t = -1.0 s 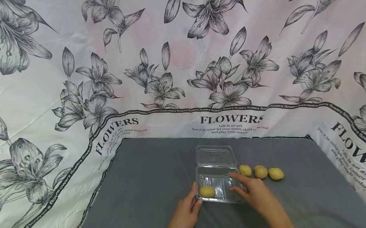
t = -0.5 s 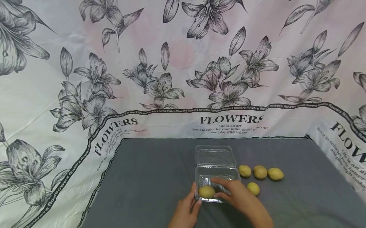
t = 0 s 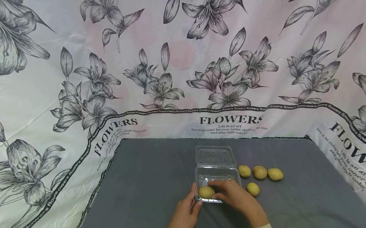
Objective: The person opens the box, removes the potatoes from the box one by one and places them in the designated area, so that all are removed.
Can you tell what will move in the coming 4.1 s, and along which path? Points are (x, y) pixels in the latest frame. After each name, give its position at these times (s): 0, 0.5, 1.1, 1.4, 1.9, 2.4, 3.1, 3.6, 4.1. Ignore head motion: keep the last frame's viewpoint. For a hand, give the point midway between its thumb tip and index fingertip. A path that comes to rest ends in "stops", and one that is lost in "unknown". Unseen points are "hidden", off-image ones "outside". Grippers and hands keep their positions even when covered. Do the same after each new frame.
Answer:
yellow oval potato: (206, 192) (206, 193) (206, 193) (207, 193) (210, 189) (218, 184) (230, 180) (241, 179) (249, 179)
right hand: (212, 190) (209, 190) (208, 190) (209, 190) (213, 185) (220, 181) (232, 177) (244, 176) (252, 177)

